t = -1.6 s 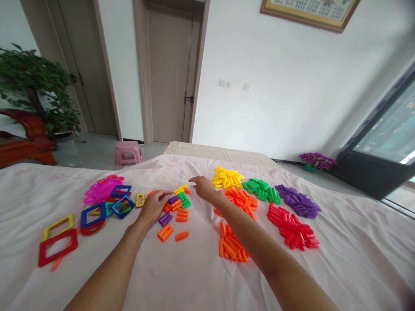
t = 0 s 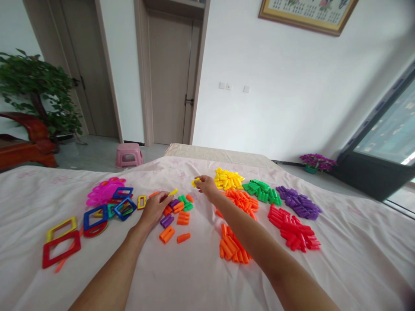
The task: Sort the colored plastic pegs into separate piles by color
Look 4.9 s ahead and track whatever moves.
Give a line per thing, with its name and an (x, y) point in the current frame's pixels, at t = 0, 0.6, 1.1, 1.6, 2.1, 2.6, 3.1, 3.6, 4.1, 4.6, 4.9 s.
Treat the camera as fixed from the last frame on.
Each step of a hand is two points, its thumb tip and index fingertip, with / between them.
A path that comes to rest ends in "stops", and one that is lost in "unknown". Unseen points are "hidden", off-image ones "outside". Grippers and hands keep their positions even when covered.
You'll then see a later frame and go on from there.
bunch of yellow pegs: (196, 182) (219, 177) hidden hidden hidden hidden hidden hidden hidden hidden hidden
yellow peg: (173, 193) (173, 192) (176, 196) (208, 181) (213, 183) hidden hidden hidden hidden hidden hidden
orange double peg: (178, 206) (178, 206) (178, 206) (178, 206) (178, 206) (178, 206) (197, 193) (230, 184) (190, 202) (205, 210) (205, 210)
green peg block: (188, 206) (188, 206) (188, 206) (188, 206) (188, 206) (186, 207) (203, 197) (231, 192) (195, 210) (256, 184) (273, 191)
left hand: (174, 195)/(173, 199) (173, 196)/(174, 196) (177, 199)/(176, 198) (174, 197)/(175, 195) (171, 196)/(173, 195) (171, 196)/(173, 196) (172, 198)/(173, 197) (173, 198)/(174, 197) (190, 204)/(190, 201) (187, 204)/(188, 199) (171, 196)/(172, 195)
right hand: (195, 182)/(195, 180) (221, 179)/(219, 178) (184, 190)/(182, 188) (210, 179)/(206, 177) (225, 183)/(222, 180) (188, 210)/(185, 206) (202, 200)/(200, 196) (228, 190)/(231, 194) (193, 209)/(192, 211) (255, 184)/(253, 184) (273, 191)/(272, 191)

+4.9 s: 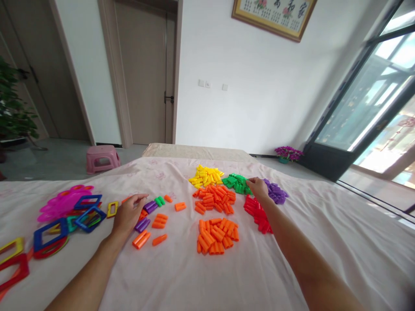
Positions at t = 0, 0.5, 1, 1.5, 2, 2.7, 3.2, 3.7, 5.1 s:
orange double peg: (180, 206) (180, 206) (180, 206) (178, 207) (213, 219) (210, 225) hidden hidden hidden
orange triple peg: (160, 221) (160, 221) (160, 221) (160, 221) (160, 221) (160, 221) (159, 221) (183, 201) hidden
right hand: (248, 182)/(248, 182) (249, 183)/(248, 181) (208, 187)/(204, 186) (178, 210)/(175, 206) (211, 214)/(208, 212) (209, 217)/(206, 220) (159, 223)/(166, 217) (188, 203)/(184, 203) (165, 233)/(163, 232)

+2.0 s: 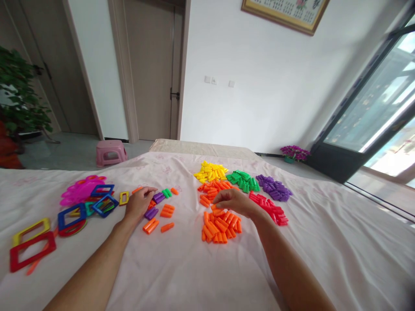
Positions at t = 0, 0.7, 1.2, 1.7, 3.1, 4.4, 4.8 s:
orange triple peg: (167, 211) (167, 211) (166, 211) (189, 194) hidden hidden hidden
green peg block: (167, 193) (167, 193) (167, 193) (167, 193) (167, 193) (168, 194) (177, 203)
purple double peg: (159, 198) (159, 198) (159, 198) (159, 198) (159, 198) (160, 198) (166, 204)
left hand: (154, 192)/(157, 190) (153, 192)/(156, 190) (151, 191)/(154, 189) (153, 192)/(155, 190) (152, 190)/(155, 188) (166, 200)/(168, 191) (161, 189)/(164, 185)
right hand: (216, 207)/(213, 204) (214, 210)/(211, 212) (167, 212)/(173, 208) (194, 196)/(190, 195) (173, 221)/(171, 221) (202, 191)/(198, 192) (184, 206)/(180, 199)

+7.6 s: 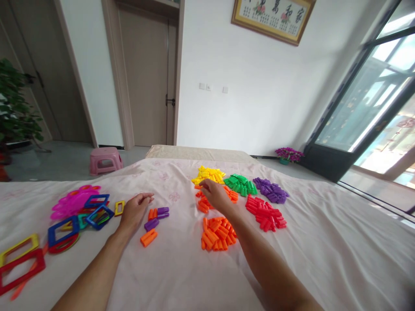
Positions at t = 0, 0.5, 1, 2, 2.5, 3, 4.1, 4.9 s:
purple double peg: (163, 213) (163, 213) (163, 213) (163, 213) (163, 213) (163, 211) (270, 193) hidden
right hand: (204, 189)/(199, 187) (242, 186)/(236, 184) (247, 193)/(244, 193) (236, 190)/(235, 191) (193, 207)/(189, 204) (163, 216)/(164, 209) (271, 198)/(267, 194) (168, 232)/(156, 226)

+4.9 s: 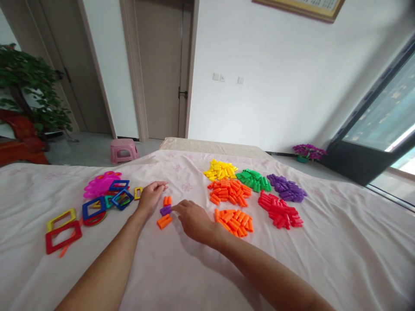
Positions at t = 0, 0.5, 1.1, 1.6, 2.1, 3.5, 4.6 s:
purple double peg: (166, 210) (169, 216) (270, 181) (292, 188) hidden hidden hidden
short orange double peg: (167, 200) (167, 200) (167, 200) (167, 200) (167, 200) (242, 193) hidden
left hand: (165, 186)/(166, 184) (166, 187)/(167, 184) (166, 187)/(167, 185) (166, 187)/(167, 185) (165, 186)/(166, 183) (165, 186)/(166, 184) (163, 230)/(168, 222)
right hand: (181, 218)/(170, 212) (175, 219)/(172, 214) (269, 184)/(269, 180) (290, 191)/(290, 188) (220, 192)/(214, 188) (247, 199)/(237, 187) (254, 203)/(245, 193)

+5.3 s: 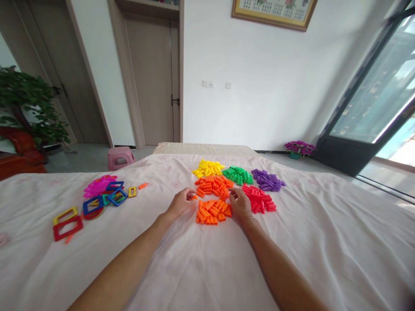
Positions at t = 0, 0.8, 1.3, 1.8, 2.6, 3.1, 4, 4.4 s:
orange peg: (143, 186) (143, 186) (143, 186) (147, 183) (190, 183) (202, 193) hidden hidden
left hand: (196, 202)/(196, 194) (187, 194)/(190, 196) (174, 189)/(177, 188) (144, 187)/(147, 186) (190, 184)/(191, 181) (202, 199)/(205, 195) (138, 187)/(140, 180) (123, 191)/(126, 187)
right hand: (232, 196)/(228, 191) (227, 194)/(227, 193) (229, 189)/(230, 186) (231, 187)/(231, 187) (234, 187)/(233, 186) stops

